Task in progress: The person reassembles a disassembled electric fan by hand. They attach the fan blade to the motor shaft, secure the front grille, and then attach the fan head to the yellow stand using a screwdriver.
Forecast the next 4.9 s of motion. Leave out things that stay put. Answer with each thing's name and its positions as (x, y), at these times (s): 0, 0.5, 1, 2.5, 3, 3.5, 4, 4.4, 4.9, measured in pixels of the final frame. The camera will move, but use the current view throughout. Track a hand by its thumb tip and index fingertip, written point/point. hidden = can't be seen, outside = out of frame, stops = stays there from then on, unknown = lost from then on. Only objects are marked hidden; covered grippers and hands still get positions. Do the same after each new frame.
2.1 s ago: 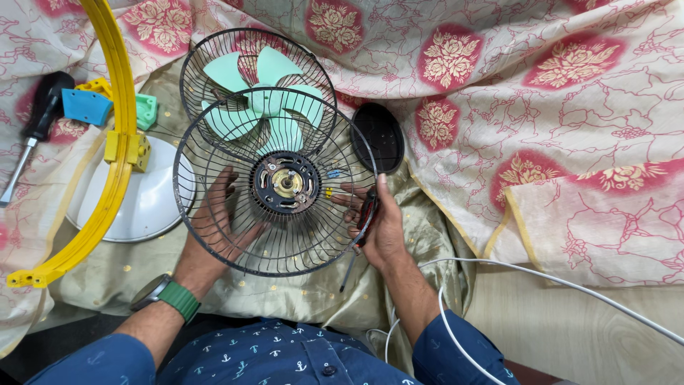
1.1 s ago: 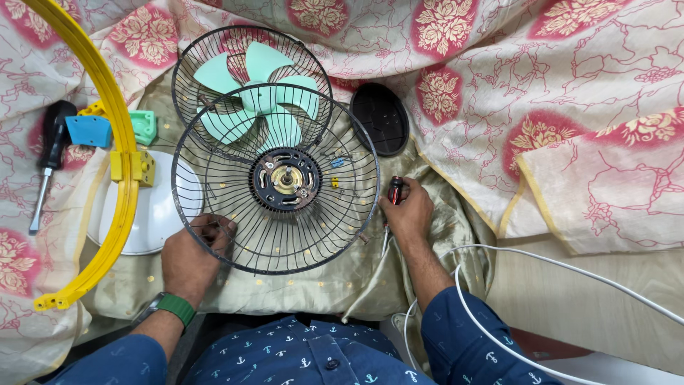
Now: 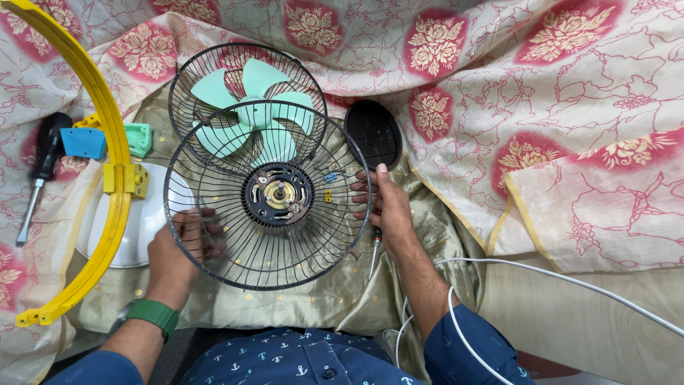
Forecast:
mint green fan blade: (254, 111) (254, 111) (254, 111) (255, 103) (259, 42) outside (286, 163) (284, 187) (282, 185)
left hand: (196, 210)/(211, 215) (171, 135)/(191, 147) (188, 137)/(212, 153) (257, 124)/(241, 72) (250, 72)/(253, 15) (256, 36)/outside (303, 192)/(273, 136) (303, 215)/(271, 159) (301, 213)/(272, 158)
right hand: (384, 168)/(360, 177) (359, 183)/(351, 177) (353, 185)/(335, 184) (367, 164)/(360, 162) (357, 175)/(357, 163) (373, 160)/(386, 141) (331, 174)/(325, 162) (329, 193)/(323, 185) (327, 191)/(322, 185)

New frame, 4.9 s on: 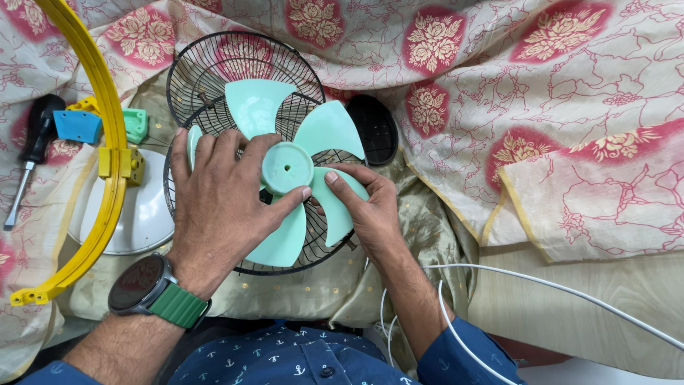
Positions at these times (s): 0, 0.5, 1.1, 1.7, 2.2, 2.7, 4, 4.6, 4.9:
left hand: (306, 196)/(277, 140) (302, 195)/(275, 142) (300, 197)/(275, 145) (298, 198)/(274, 148) (300, 198)/(274, 149) (298, 201)/(272, 148) (161, 153)/(211, 166) (153, 141)/(203, 155) (146, 135)/(194, 151)
right hand: (330, 175)/(325, 170) (326, 180)/(323, 172) (321, 182)/(317, 172) (320, 182)/(320, 172) (321, 183)/(320, 173) (319, 186)/(320, 173) (367, 155)/(333, 164) (379, 148)/(337, 162) (397, 144)/(342, 152)

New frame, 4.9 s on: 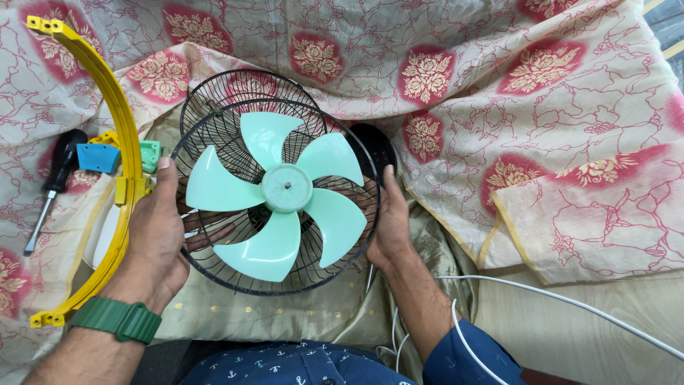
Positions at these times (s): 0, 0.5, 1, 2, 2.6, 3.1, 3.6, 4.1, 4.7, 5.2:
black wire rear grille with motor: (278, 199) (268, 203) (266, 200) (260, 175) (260, 220) (223, 240) (222, 237) (237, 222) (269, 193) (338, 184)
mint green fan blade: (286, 187) (275, 192) (271, 187) (267, 163) (268, 209) (230, 229) (227, 228) (246, 216) (291, 191) (356, 187)
yellow curved stand with white base: (130, 190) (130, 190) (130, 190) (130, 190) (130, 190) (130, 190) (130, 190) (130, 190) (130, 190) (152, 170)
black cylindrical motor cover: hidden hidden hidden (399, 141) (380, 128) stops
black wire front grille: (254, 128) (254, 128) (254, 128) (254, 128) (254, 128) (254, 128) (245, 123) (274, 127) stops
left hand: (163, 162)/(204, 176) (143, 173)/(196, 190) (136, 178)/(189, 187) (115, 153)/(175, 162) (144, 206)/(190, 218) (93, 236)/(146, 240) (86, 234)/(140, 237) (104, 199)/(160, 209) (103, 117)/(150, 149) (166, 168)/(165, 174)
right hand: (391, 169)/(340, 177) (324, 201)/(309, 198) (307, 207)/(296, 204) (405, 167)/(402, 166) (371, 166)/(376, 156) (284, 196)/(279, 169) (287, 181)/(283, 164) (321, 159)/(300, 167) (367, 163)/(325, 174) (425, 193)/(384, 191)

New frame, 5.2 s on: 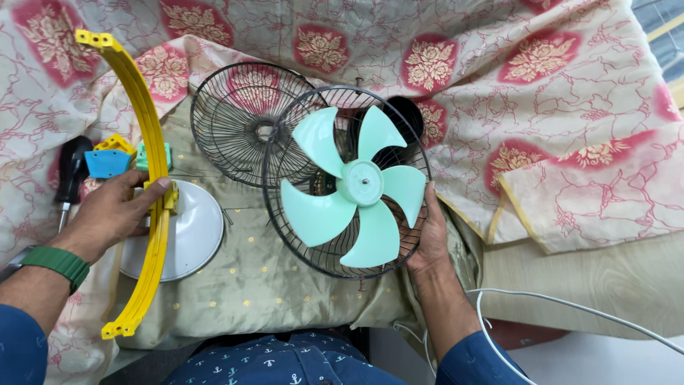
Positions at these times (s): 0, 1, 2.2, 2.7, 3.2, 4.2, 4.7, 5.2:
black wire rear grille with motor: (346, 183) (408, 185) (363, 203) (341, 195) (333, 189) (339, 178) stops
mint green fan blade: (362, 183) (422, 189) (378, 209) (358, 206) (343, 199) (348, 186) stops
yellow curved stand with white base: (162, 196) (302, 211) (324, 185) (324, 185) (324, 185) (327, 201) stops
left hand: (164, 184)/(162, 189) (303, 188)/(303, 199) (278, 148)/(270, 155) (259, 137)/(290, 167) (253, 124)/(277, 150) (317, 296)/(313, 277) (321, 291)/(323, 281) (323, 293)/(326, 284)
right hand: (433, 183)/(390, 184) (483, 218)/(445, 205) (449, 219)/(408, 210) (439, 201)/(387, 196) (427, 199)/(381, 194) (435, 192)/(389, 185) (433, 191)/(383, 189) (432, 196)/(390, 190)

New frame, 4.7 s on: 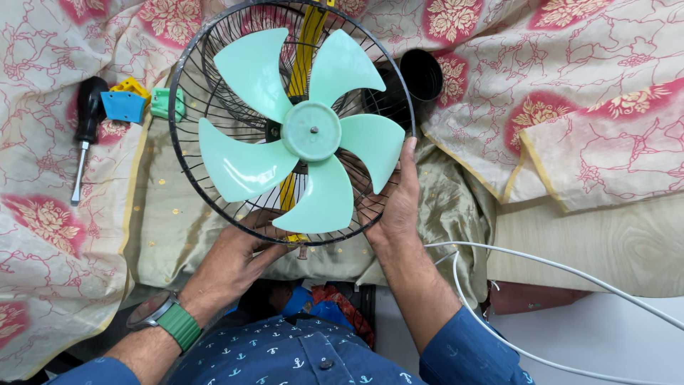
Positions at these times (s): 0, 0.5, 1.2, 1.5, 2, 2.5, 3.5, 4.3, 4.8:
black wire rear grille with motor: (294, 123) (297, 124) (281, 132) (276, 128) (272, 142) (270, 156) (236, 147) (228, 152) (234, 155)
mint green fan blade: (312, 132) (314, 133) (297, 145) (291, 142) (280, 156) (278, 167) (260, 157) (255, 163) (261, 169)
yellow curved stand with white base: (295, 150) (294, 148) (286, 150) (284, 147) (278, 158) (274, 162) (241, 134) (233, 123) (239, 121)
small yellow clamp piece: hidden hidden hidden hidden hidden hidden (314, 13) outside outside
left hand: (284, 246)/(291, 236) (286, 248)/(294, 239) (300, 255)/(289, 249) (289, 247)/(287, 231) (276, 247)/(273, 219) (254, 240)/(253, 230) (0, 100)/(25, 51) outside (242, 2)/outside
right hand: (417, 142)/(363, 137) (414, 147)/(372, 139) (406, 150)/(358, 146) (416, 157)/(367, 153) (352, 158)/(352, 155) (347, 148)/(345, 143) (325, 12)/outside outside (268, 10)/(277, 3)

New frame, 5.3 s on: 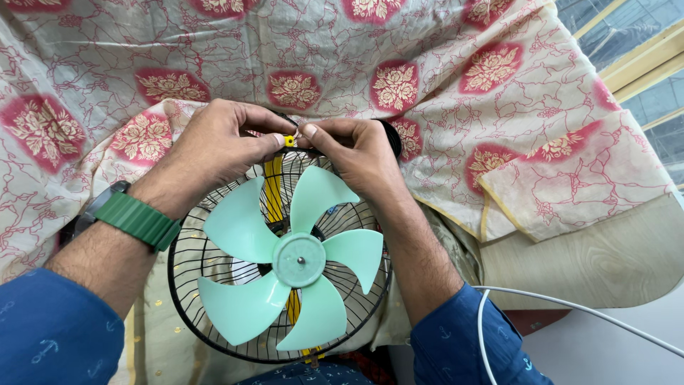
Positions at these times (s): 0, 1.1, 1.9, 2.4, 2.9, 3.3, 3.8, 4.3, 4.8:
black wire rear grille with motor: (282, 253) (279, 250) (275, 255) (275, 247) (274, 240) stops
mint green fan blade: (299, 260) (296, 256) (289, 261) (285, 258) (280, 255) stops
yellow curved stand with white base: (277, 222) (275, 219) (272, 220) (274, 175) (272, 161) (269, 163) stops
small yellow clamp piece: (290, 140) (286, 136) (282, 140) (274, 137) (276, 135) (273, 134) stops
right hand: (305, 135)/(302, 130) (291, 144)/(290, 131) (325, 138)/(321, 128) (365, 216)/(363, 210) (341, 218)/(342, 210) (320, 210)/(322, 199) (322, 210)/(316, 200) stops

